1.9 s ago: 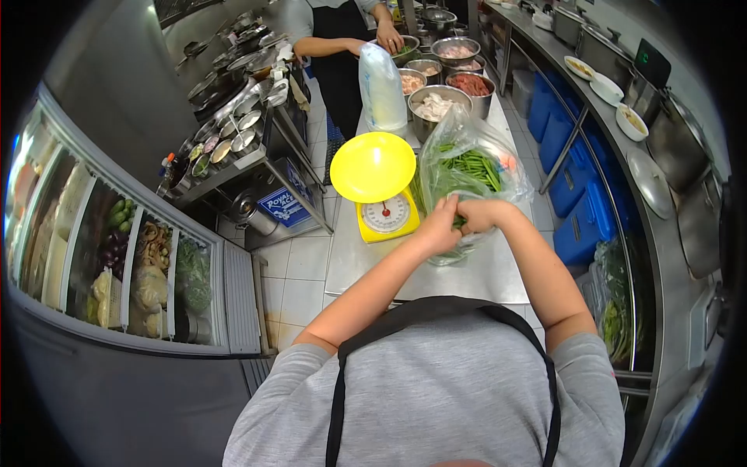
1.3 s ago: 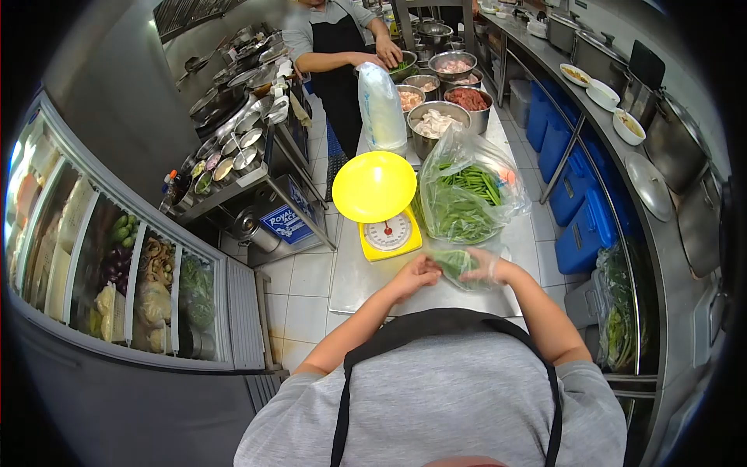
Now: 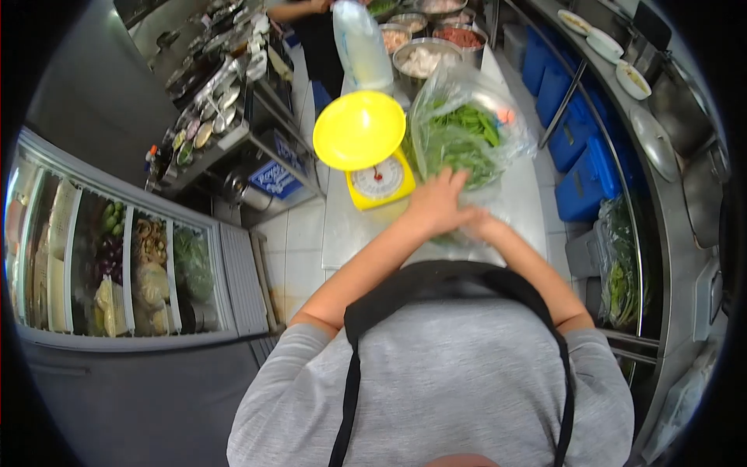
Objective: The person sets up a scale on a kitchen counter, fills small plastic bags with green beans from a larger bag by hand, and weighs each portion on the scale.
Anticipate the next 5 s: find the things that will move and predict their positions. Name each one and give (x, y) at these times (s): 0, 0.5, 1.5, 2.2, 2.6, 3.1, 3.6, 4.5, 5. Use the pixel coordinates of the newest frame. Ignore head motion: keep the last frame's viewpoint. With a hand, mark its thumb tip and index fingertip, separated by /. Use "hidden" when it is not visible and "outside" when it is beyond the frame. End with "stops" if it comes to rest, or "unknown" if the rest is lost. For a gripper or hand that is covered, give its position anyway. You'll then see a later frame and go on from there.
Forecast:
small clear plastic bag: (458, 237) (446, 235) (473, 211) (473, 208) (472, 207) (471, 209) (469, 209) (446, 185) (448, 188)
handful of green beans: hidden hidden hidden hidden hidden hidden (470, 131) (475, 118) (485, 105)
left hand: (474, 208)/(461, 185) (432, 197)/(450, 190) (442, 203)/(464, 190) (440, 205)/(460, 191) (442, 206)/(461, 192) (440, 210)/(458, 196) (452, 212)/(452, 198) (428, 180)/(430, 151) (445, 164)/(446, 138)
right hand: (449, 213)/(441, 206) (454, 229)/(447, 224) (472, 150)/(447, 113) (478, 134)/(476, 121) (473, 147)/(467, 115) (477, 161)/(468, 125) (477, 142)/(466, 119) (470, 126)/(474, 101) (476, 100)/(471, 88)

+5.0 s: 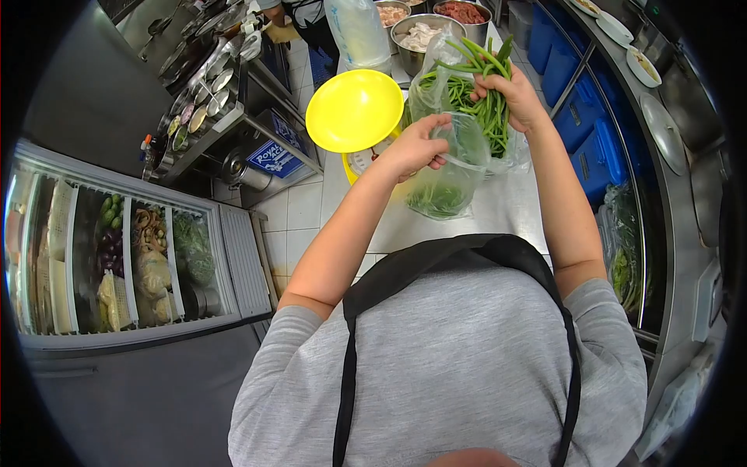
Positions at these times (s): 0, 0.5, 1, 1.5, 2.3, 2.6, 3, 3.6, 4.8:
small clear plastic bag: (449, 172) (453, 162) (450, 167) (447, 176) (454, 162) (448, 154) (442, 175) (440, 184) (449, 189)
handful of green beans: (490, 84) (503, 102) (491, 108) (465, 100) (510, 59) (459, 114) (443, 165) (443, 172) hidden
left hand: (447, 147)/(448, 119) (446, 125)/(452, 91) (444, 126)/(446, 88) (466, 135)/(458, 107) (446, 156)/(445, 126) (440, 145)/(440, 114) (421, 171)/(436, 132) (417, 174)/(429, 138) (423, 211)/(440, 172)
right hand: (481, 79)/(475, 66) (491, 102)/(487, 92) (480, 105)/(476, 94) (452, 101)/(457, 87) (490, 41)/(501, 43) (443, 112)/(454, 105) (450, 175)/(435, 159) (437, 191)/(430, 174) (480, 125)/(480, 120)

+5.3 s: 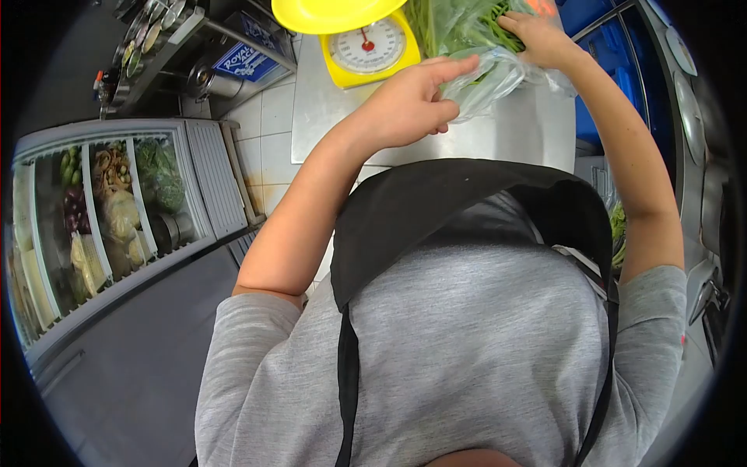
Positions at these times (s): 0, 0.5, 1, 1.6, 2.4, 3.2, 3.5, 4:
small clear plastic bag: (484, 84) (483, 77) (497, 73) (491, 74) (478, 54) (494, 87) (500, 89) (511, 93)
handful of green beans: hidden hidden (515, 15) (530, 13) outside (457, 52) (470, 59) (487, 83)
left hand: (449, 109)/(477, 63) (451, 105)/(472, 59) (462, 97)/(490, 56) outside (470, 37)/(453, 28) (464, 63)/outside (458, 67)/(449, 6) (466, 81)/(487, 43)
right hand: (518, 54)/(499, 22) (507, 44)/(488, 20) (502, 15)/(501, 0) (518, 20)/outside outside (501, 88)/(488, 80) (477, 87)/(462, 71) (496, 107)/(477, 87)

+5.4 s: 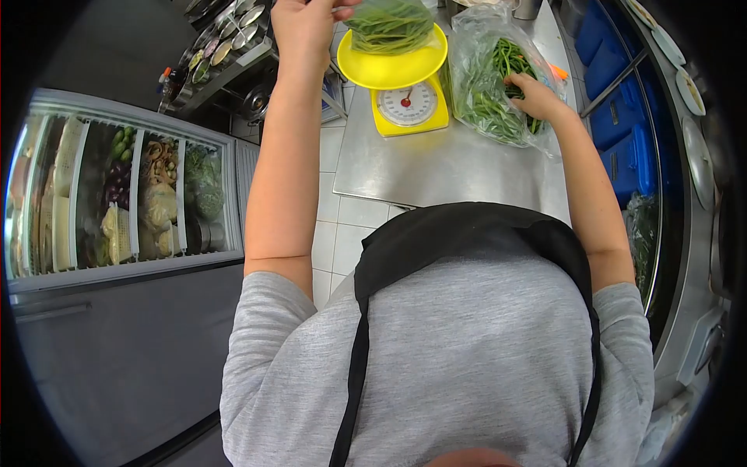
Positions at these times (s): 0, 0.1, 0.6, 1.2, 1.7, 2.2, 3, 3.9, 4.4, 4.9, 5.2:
small clear plastic bag: (389, 23) (392, 24) (400, 22) (404, 12) (398, 30) (406, 30) (406, 31) (395, 15) (386, 18) (386, 25) (394, 26)
handful of green beans: hidden hidden hidden hidden hidden hidden (523, 63) (432, 3) outside hidden hidden
right hand: (511, 102)/(505, 82) (513, 102)/(506, 83) (518, 114)/(503, 69) (522, 122)/(505, 94) (508, 109)/(507, 68) (520, 93)/(516, 72) (516, 62)/(518, 50) unknown

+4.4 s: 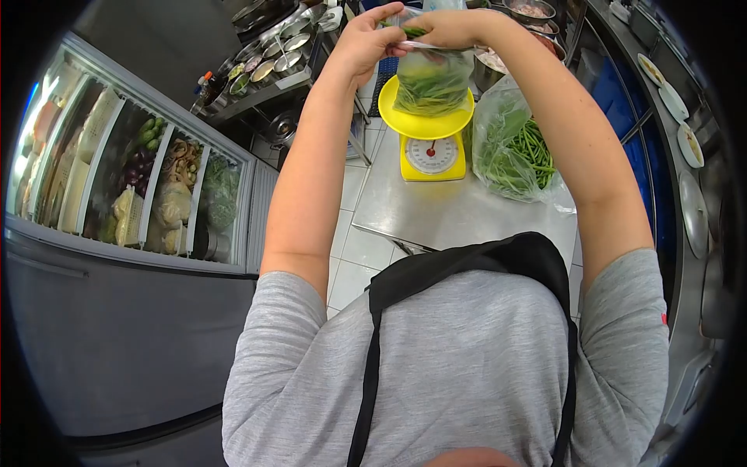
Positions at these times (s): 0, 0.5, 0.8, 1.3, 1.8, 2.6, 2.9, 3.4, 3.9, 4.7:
small clear plastic bag: (432, 77) (431, 81) (435, 83) (443, 65) (440, 65) (432, 70) (433, 69) (438, 67) (449, 68) (449, 68)
handful of green beans: hidden hidden hidden (535, 143) (554, 126) hidden hidden hidden hidden hidden
handful of green beans: hidden hidden hidden hidden hidden hidden hidden hidden (530, 142) outside
left hand: (400, 34)/(401, 10) (406, 31)/(397, 9) (416, 16)/(407, 6) (417, 24)/(402, 8) (422, 21)/(413, 5) (417, 32)/(404, 5) (428, 32)/(417, 9) (420, 36)/(419, 11) (431, 30)/(419, 12) (433, 34)/(421, 10)
right hand: (403, 28)/(398, 21) (476, 36)/(477, 30) (549, 164)/(536, 146) (531, 147)/(532, 137) (552, 126)/(546, 117) (424, 47)/(416, 34) (527, 91)/(534, 90) (530, 173)/(525, 163) (538, 145)/(542, 137) outside

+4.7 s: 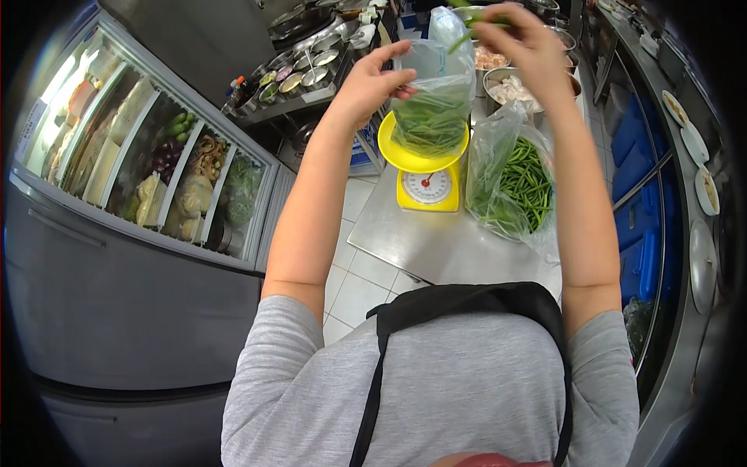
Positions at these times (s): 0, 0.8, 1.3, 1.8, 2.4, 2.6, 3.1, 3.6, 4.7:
small clear plastic bag: (432, 107) (426, 119) (434, 109) (431, 107) (419, 123) (422, 127) (424, 129) (445, 164) (460, 251)
left hand: (415, 74)/(411, 48) (413, 72)/(410, 47) (422, 67)/(409, 46) (400, 184)/(387, 146) (429, 170)/(418, 147) (405, 183)/(378, 151) (331, 190)/(292, 177) (399, 59)/(368, 24) (464, 225)/(475, 218)
right hand: (483, 29)/(479, 21) (421, 81)/(417, 69) (453, 86)/(456, 64) (466, 101)/(470, 89) (450, 102)/(452, 87) (449, 108)/(451, 91) (456, 102)/(458, 78) (448, 88)/(454, 79) (469, 255)/(465, 248)

